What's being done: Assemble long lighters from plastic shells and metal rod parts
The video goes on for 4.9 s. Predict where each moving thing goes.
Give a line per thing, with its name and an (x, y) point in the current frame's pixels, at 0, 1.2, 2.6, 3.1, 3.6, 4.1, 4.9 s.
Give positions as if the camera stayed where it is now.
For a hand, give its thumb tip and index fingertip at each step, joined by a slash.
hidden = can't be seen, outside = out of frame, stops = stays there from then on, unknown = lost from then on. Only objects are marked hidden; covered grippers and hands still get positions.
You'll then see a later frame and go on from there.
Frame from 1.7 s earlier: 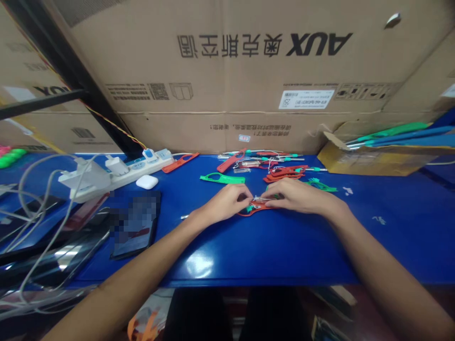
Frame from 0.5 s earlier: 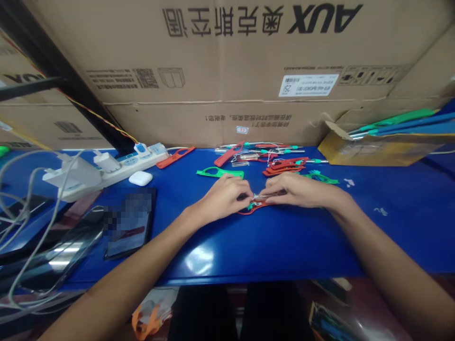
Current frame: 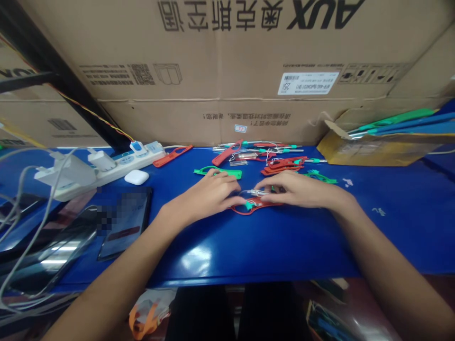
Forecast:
orange lighter body with metal rod: (252, 205) (250, 198) (251, 194) (247, 195) stops
orange plastic shell half: (171, 156) (171, 156) (171, 156) (170, 154) (192, 154) (228, 168) (226, 175)
left hand: (248, 203)/(241, 196) (242, 204)/(243, 194) (245, 196)/(239, 186) (191, 158)/(184, 153) (188, 163)/(189, 162) (219, 169)/(228, 166) (226, 167)/(227, 164)
right hand: (261, 198)/(254, 197) (261, 198)/(257, 195) (263, 180)/(254, 175) (263, 171)/(257, 168) (261, 172)/(253, 166) (296, 151)/(291, 151) (269, 167)/(268, 168)

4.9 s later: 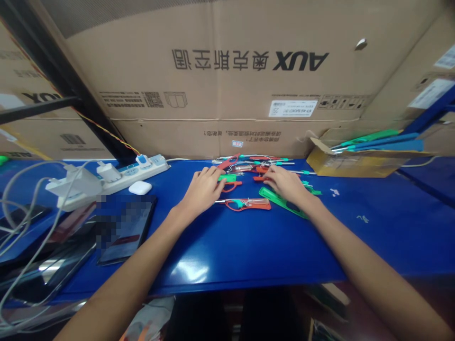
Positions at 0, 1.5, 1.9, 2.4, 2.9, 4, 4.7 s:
orange plastic shell half: (266, 178) (251, 202) (250, 202) (249, 202) (248, 203) (251, 201) (252, 202)
left hand: (225, 179)/(226, 176) (229, 208)/(231, 204) (225, 206)/(227, 205) (222, 206)/(223, 206) (223, 204)/(223, 205) (224, 199)/(224, 201) (226, 202)/(226, 201)
right hand: (264, 179)/(263, 180) (259, 207)/(261, 202) (258, 207)/(257, 200) (255, 207)/(254, 201) (254, 207)/(255, 203) (257, 207)/(260, 204) (255, 207)/(254, 200)

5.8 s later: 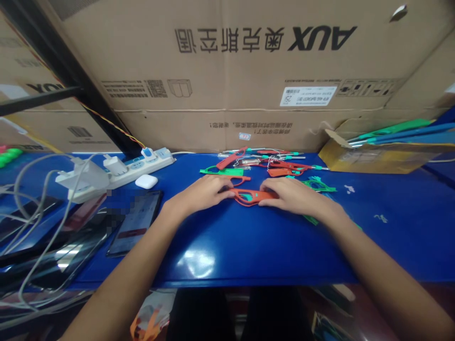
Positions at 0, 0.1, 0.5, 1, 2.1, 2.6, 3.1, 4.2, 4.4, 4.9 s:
left hand: (236, 193)/(235, 193) (233, 192)/(237, 189) (233, 197)/(232, 197) (235, 197)/(232, 199) (232, 198)/(235, 197) (233, 200)/(237, 200) (236, 201)/(246, 201) (235, 200)/(242, 198) stops

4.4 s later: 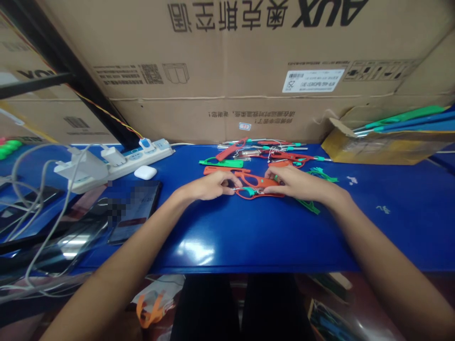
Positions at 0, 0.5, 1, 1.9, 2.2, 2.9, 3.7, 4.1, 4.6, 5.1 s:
orange plastic shell half: (263, 182) (265, 181) (262, 187) (261, 187) (256, 200) (256, 199) (263, 191) stops
right hand: (261, 190)/(272, 186) (265, 188)/(272, 184) (264, 192)/(267, 189) (265, 195)/(265, 190) (259, 209)/(253, 200) (255, 209)/(254, 201) (265, 197)/(262, 188) (266, 197)/(266, 190) stops

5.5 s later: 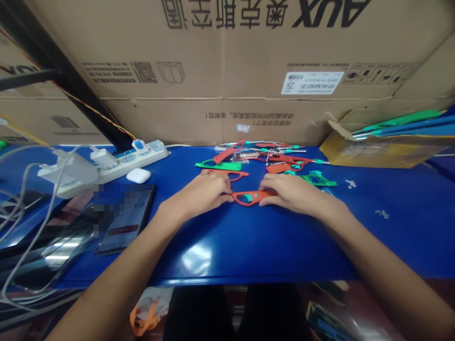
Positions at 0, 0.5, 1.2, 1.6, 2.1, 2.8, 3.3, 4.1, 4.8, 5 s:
orange lighter body with metal rod: (250, 199) (249, 198) (243, 186) (245, 191) (242, 186) (245, 187) (248, 193) (242, 174) (248, 183) (252, 203)
orange plastic shell half: (259, 196) (259, 197) (252, 186) (254, 189) (254, 185) (256, 187) (257, 192) (254, 172) (260, 177) (263, 200)
left hand: (232, 198)/(230, 199) (228, 198)/(229, 196) (231, 186)/(230, 182) (235, 188)/(235, 187) (235, 192)/(236, 174) (224, 184)/(218, 194) (237, 196)/(227, 196) (225, 175)/(230, 171) (242, 186)/(236, 201) (250, 200)/(248, 207)
right hand: (259, 203)/(263, 195) (259, 203)/(263, 197) (251, 190)/(263, 189) (256, 192)/(265, 193) (256, 189)/(272, 189) (260, 187)/(266, 187) (255, 196)/(269, 194) (266, 181)/(260, 169) (322, 144)/(319, 148) (362, 161)/(366, 166)

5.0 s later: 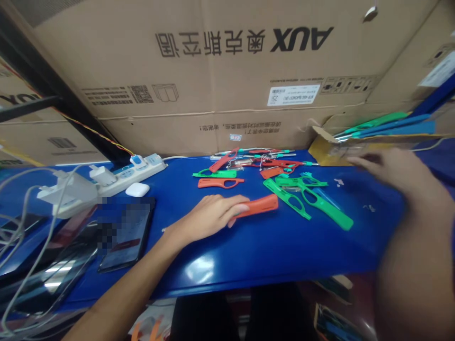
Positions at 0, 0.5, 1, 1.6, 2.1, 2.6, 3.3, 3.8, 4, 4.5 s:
orange lighter body with metal rod: (249, 208) (253, 208) (249, 207) (246, 201) (240, 197) stops
orange plastic shell half: (259, 205) (261, 205) (257, 206) (252, 199) (246, 194) stops
left hand: (246, 206)/(245, 213) (251, 209)/(252, 204) (255, 215)/(248, 206) (249, 207)/(242, 198) (243, 201)/(236, 195) (243, 202)/(237, 196) stops
right hand: (345, 161)/(349, 166) (369, 209)/(367, 207) (357, 206)/(362, 207) (282, 177)/(288, 178) (257, 188)/(255, 193) (254, 190)/(252, 195) (256, 178)/(251, 178) (277, 157)/(267, 158) (277, 157)/(267, 157) (274, 159)/(264, 159)

